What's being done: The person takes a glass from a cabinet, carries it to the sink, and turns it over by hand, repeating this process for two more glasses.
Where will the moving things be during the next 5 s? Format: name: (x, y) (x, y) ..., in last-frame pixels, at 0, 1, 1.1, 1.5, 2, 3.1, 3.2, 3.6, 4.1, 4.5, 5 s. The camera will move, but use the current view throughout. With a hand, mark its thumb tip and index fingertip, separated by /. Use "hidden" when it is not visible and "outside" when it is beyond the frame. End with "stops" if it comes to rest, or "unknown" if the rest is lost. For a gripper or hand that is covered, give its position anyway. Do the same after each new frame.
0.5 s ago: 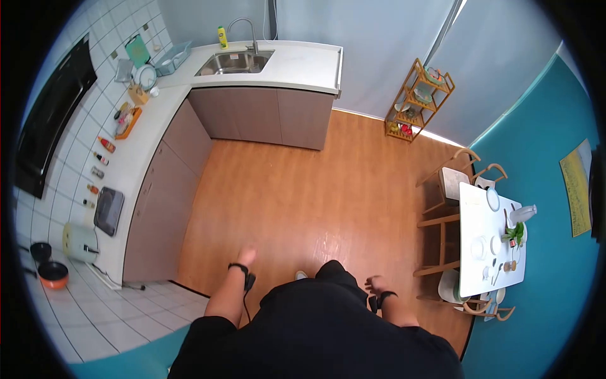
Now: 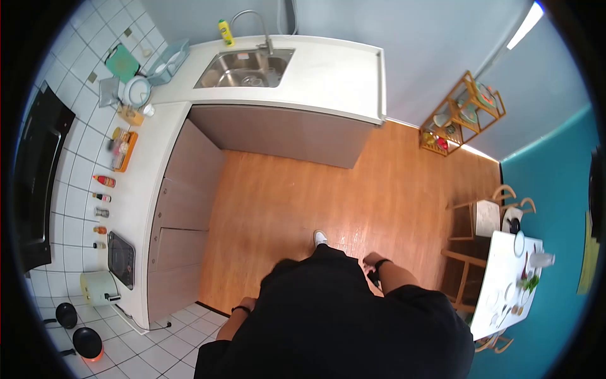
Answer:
clear ribbed stemmed glass: hidden (254, 81) (254, 81) (261, 87) (244, 62) (242, 18) (243, 17) (246, 21) (243, 20) (240, 18) (238, 23)
left hand: (251, 294)/(253, 295) (178, 162)/(181, 163) (184, 189)/(186, 191) (183, 182)/(186, 186) (190, 82)/(191, 84) (228, 28)/(233, 19) (230, 26)/(234, 18) (234, 21)/(238, 31) (231, 27)/(235, 26) (231, 31)/(232, 19) (230, 25)/(232, 34)
right hand: (362, 260)/(362, 264) (246, 82)/(248, 84) (250, 80)/(252, 82) (258, 92)/(259, 94) (247, 62)/(248, 66) (253, 18)/(247, 23) (254, 19)/(249, 23) (245, 23)/(247, 20) (244, 22)/(247, 20) (241, 19)/(243, 19) (234, 24)/(238, 20)

